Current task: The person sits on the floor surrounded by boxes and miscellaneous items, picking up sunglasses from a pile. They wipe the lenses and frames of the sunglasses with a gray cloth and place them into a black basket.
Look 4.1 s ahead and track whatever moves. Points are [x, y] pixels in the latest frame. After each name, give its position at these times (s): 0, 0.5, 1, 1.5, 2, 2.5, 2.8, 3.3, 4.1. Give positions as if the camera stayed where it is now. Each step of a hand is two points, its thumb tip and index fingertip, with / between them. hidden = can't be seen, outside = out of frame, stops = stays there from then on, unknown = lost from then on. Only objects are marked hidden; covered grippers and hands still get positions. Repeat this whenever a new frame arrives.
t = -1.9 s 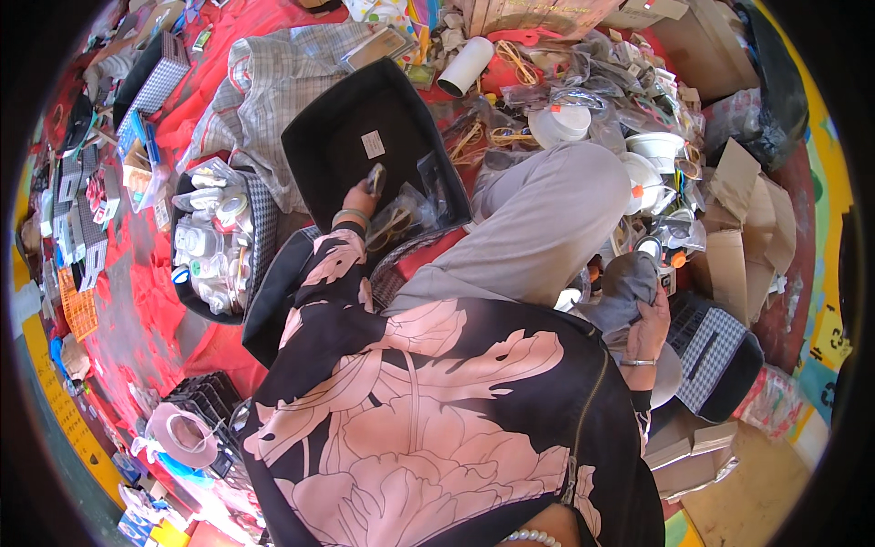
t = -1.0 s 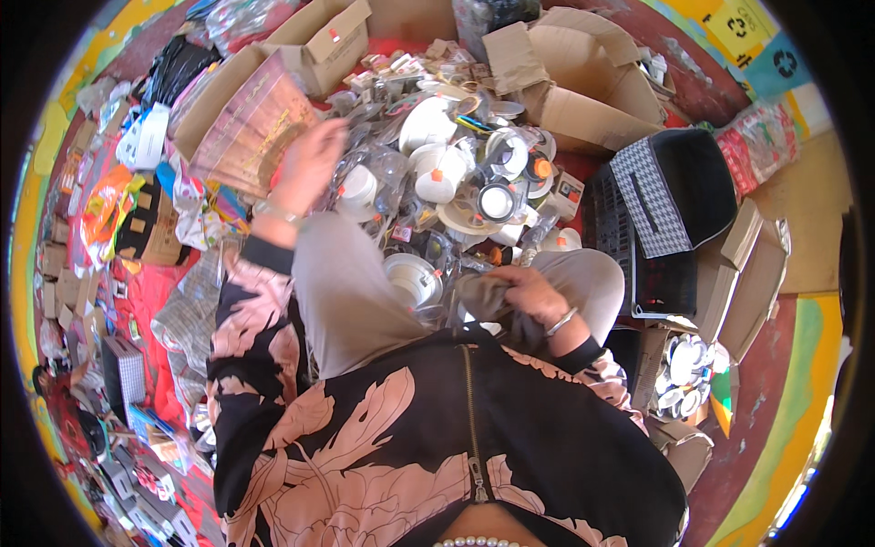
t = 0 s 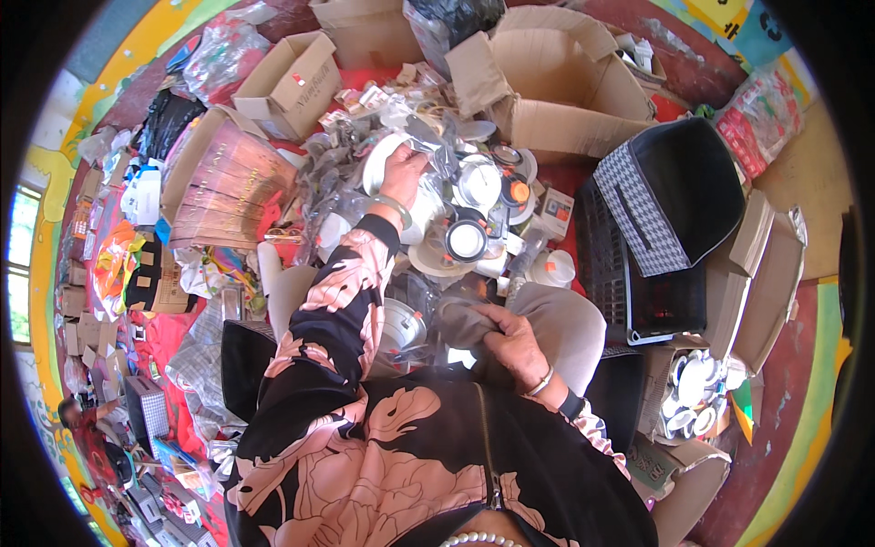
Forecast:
gray cloth: [462, 320] [511, 282] [341, 314] [366, 248] [345, 264] [444, 347] [426, 342] [440, 343] [438, 362]
black sunglasses: hidden [366, 268] [369, 295] [374, 327] [355, 322] [345, 260] [361, 265] [388, 271] [397, 251]
clear plastic sleeve: [427, 148] [365, 226] [321, 214] [370, 307] [346, 273] [311, 248] [324, 255] [345, 259] [381, 358]
left hand: [430, 154]/[433, 143] [349, 267]/[380, 252] [333, 299]/[348, 280] [369, 338]/[388, 316] [346, 297]/[370, 284] [335, 269]/[339, 258] [351, 276]/[349, 271] [276, 263]/[295, 249] [396, 302]/[392, 279]
right hand: [487, 336]/[470, 311] [546, 280]/[546, 226] [379, 362]/[335, 355] [425, 285]/[365, 260] [392, 311]/[340, 296] [454, 317]/[439, 297] [426, 294]/[431, 267] [469, 281]/[460, 279] [444, 299]/[430, 305]

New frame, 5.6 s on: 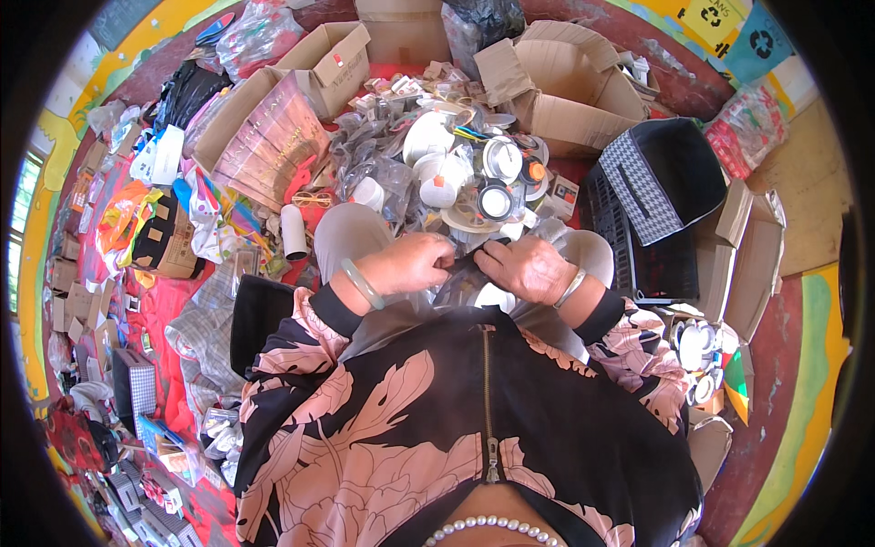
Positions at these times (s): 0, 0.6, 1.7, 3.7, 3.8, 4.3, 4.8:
gray cloth: [489, 280] [524, 281] [596, 282] [691, 433] [694, 426] [697, 400] [626, 307]
black sunglasses: [465, 260] [486, 253] [521, 267] hidden hidden hidden [541, 354]
clear plastic sleeve: [451, 290] [442, 289] [407, 324] hidden [267, 410] [286, 408] [387, 287]
left hand: [445, 277]/[441, 266] [449, 267]/[445, 253] [431, 291]/[435, 248] unknown
right hand: [498, 270]/[488, 255] [532, 230]/[530, 220] [616, 293]/[625, 277] [728, 523]/[755, 489] [735, 518]/[763, 485] [745, 504]/[772, 479] [715, 437]/[739, 406]

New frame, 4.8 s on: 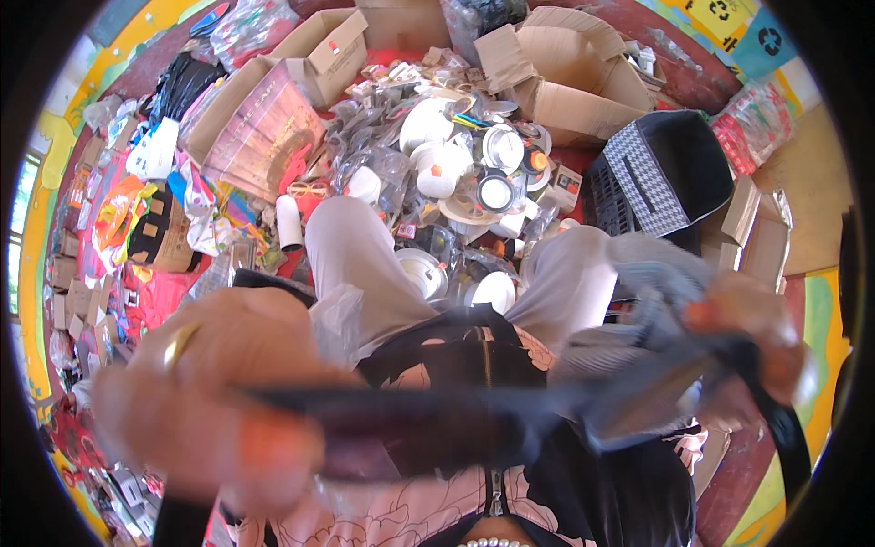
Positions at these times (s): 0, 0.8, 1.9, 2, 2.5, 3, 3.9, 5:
gray cloth: [636, 328] [535, 314] [529, 311] [531, 302] [545, 295] [546, 287] [526, 304] [505, 302]
black sunglasses: [526, 417] [483, 244] [470, 246] [483, 221] [519, 213] [535, 219] [485, 240] [458, 210]
clear plastic sleeve: [338, 325] [400, 296] [409, 288] [418, 270] [389, 281] [422, 231] [362, 193] [393, 179]
left hand: [221, 443]/[191, 436] [415, 220]/[426, 234] [430, 213]/[439, 216] [409, 201]/[428, 214] [399, 275]/[414, 259] [397, 245]/[390, 244] [344, 180]/[371, 173] [447, 217]/[463, 206]
right hand: [722, 479]/[752, 453] [550, 228]/[539, 232] [517, 251]/[502, 246] [531, 240]/[517, 233] [567, 243]/[554, 224] [576, 258]/[574, 213] [526, 255]/[514, 243] [497, 238]/[486, 231]

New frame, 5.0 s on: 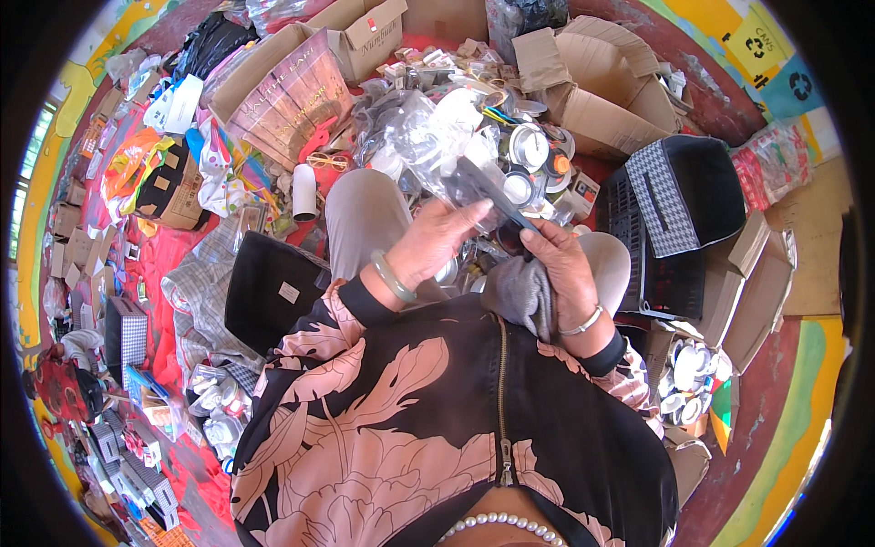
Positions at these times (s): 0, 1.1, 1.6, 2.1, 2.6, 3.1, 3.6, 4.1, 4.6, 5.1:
gray cloth: [522, 294] [513, 300] [512, 301] [502, 287] [496, 289] [508, 268] [467, 212] [565, 195] [430, 208] [486, 226]
black sunglasses: [492, 198] [464, 229] [457, 232] [460, 208] [459, 201] [441, 182] [453, 202] [466, 224] [462, 219] [460, 216]
clear plastic sleeve: [435, 157] [449, 215] [445, 221] [449, 194] [451, 190] [435, 173] [452, 194] [469, 218] [465, 209] [462, 202]
left hand: [482, 202]/[497, 195] [461, 242]/[479, 264] [478, 258]/[480, 281] [451, 186]/[482, 178] [482, 209]/[504, 197] [441, 175]/[469, 168] [478, 249]/[491, 211] [443, 191]/[490, 223] [415, 190]/[449, 181] [444, 203]/[469, 200]
right hand: [525, 231]/[514, 223] [503, 262]/[484, 244] [507, 256]/[491, 250] [508, 242]/[502, 238] [500, 246]/[497, 245] [513, 243]/[520, 216] [469, 247]/[461, 217] [579, 165]/[559, 158] [436, 244]/[424, 218] [508, 191]/[501, 172]

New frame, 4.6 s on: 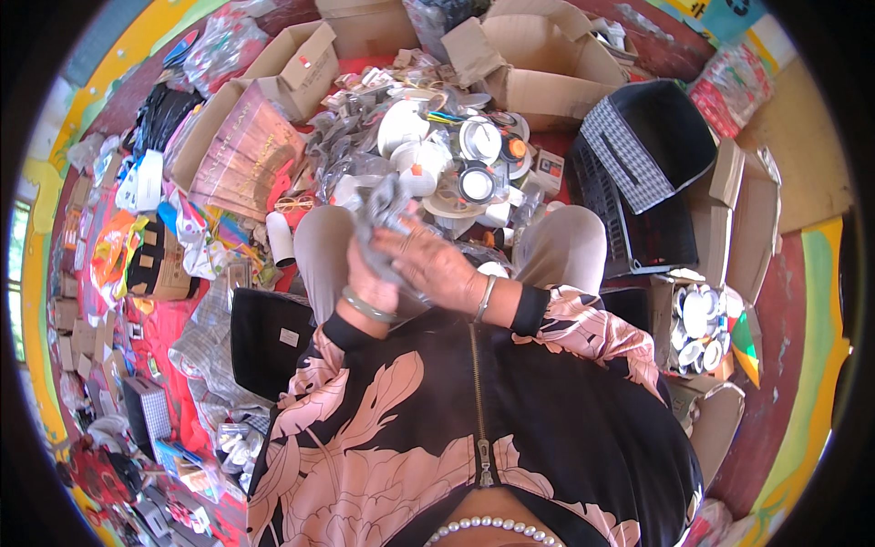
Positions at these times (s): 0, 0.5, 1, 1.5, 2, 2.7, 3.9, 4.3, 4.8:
gray cloth: [383, 230] [446, 231] [451, 252] [465, 250] [424, 227] [510, 200] [500, 241] [453, 242] [455, 242]
black sunglasses: [417, 232] [416, 229] [440, 234] [436, 238] [428, 262] [276, 370] hidden hidden hidden
clear plastic sleeve: [417, 222] [415, 215] [449, 211] [438, 231] [430, 266] [273, 368] hidden hidden hidden
left hand: [368, 215]/[397, 198] [398, 220]/[422, 211] [437, 244]/[434, 214] [430, 252]/[437, 234] [433, 267]/[446, 246] [284, 377]/[274, 369] [298, 308]/[298, 304] [290, 228]/[290, 218] [299, 210]/[298, 208]
right hand: [398, 262]/[380, 241] [458, 192]/[447, 174] [454, 221]/[445, 214] [478, 210]/[464, 212] [435, 246]/[422, 222] [504, 163]/[494, 165] [493, 204]/[489, 211] [464, 219]/[462, 228] [460, 220]/[454, 228]

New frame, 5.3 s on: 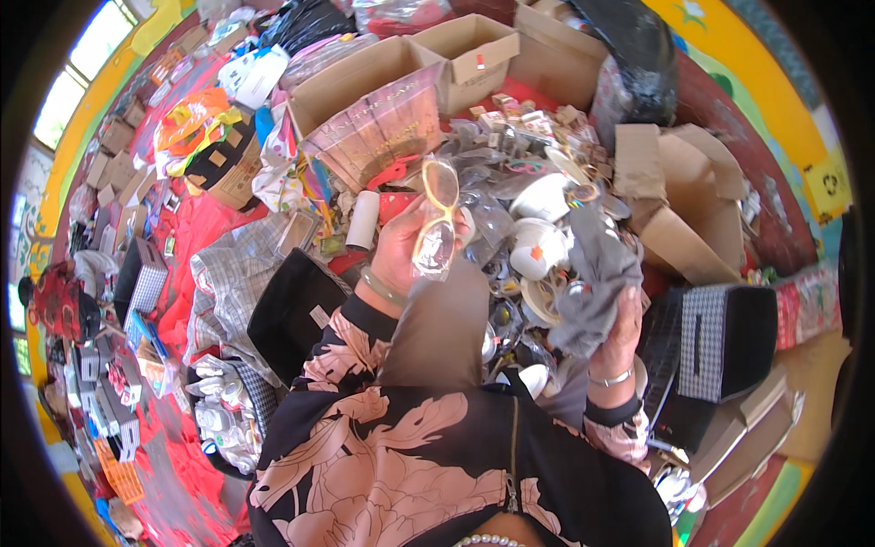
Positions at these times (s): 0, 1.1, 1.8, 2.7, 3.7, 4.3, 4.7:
gray cloth: [595, 280] [605, 344] [548, 380] [596, 359] [565, 364] [551, 334] [505, 363]
yellow-framed sunglasses: [437, 219] [543, 368] [517, 294] [577, 353] [548, 377] [531, 338] [518, 311]
left hand: [425, 207]/[451, 198] [545, 346]/[565, 335] [502, 269]/[531, 255] [564, 352]/[568, 330] [541, 368]/[557, 354] [528, 313]/[550, 320] [492, 292]/[530, 292]
right hand: [623, 290]/[611, 262] [613, 346]/[629, 328] [561, 377]/[558, 366] [617, 335]/[613, 309] [585, 339]/[588, 330] [551, 336]/[555, 317] [506, 372]/[500, 357]

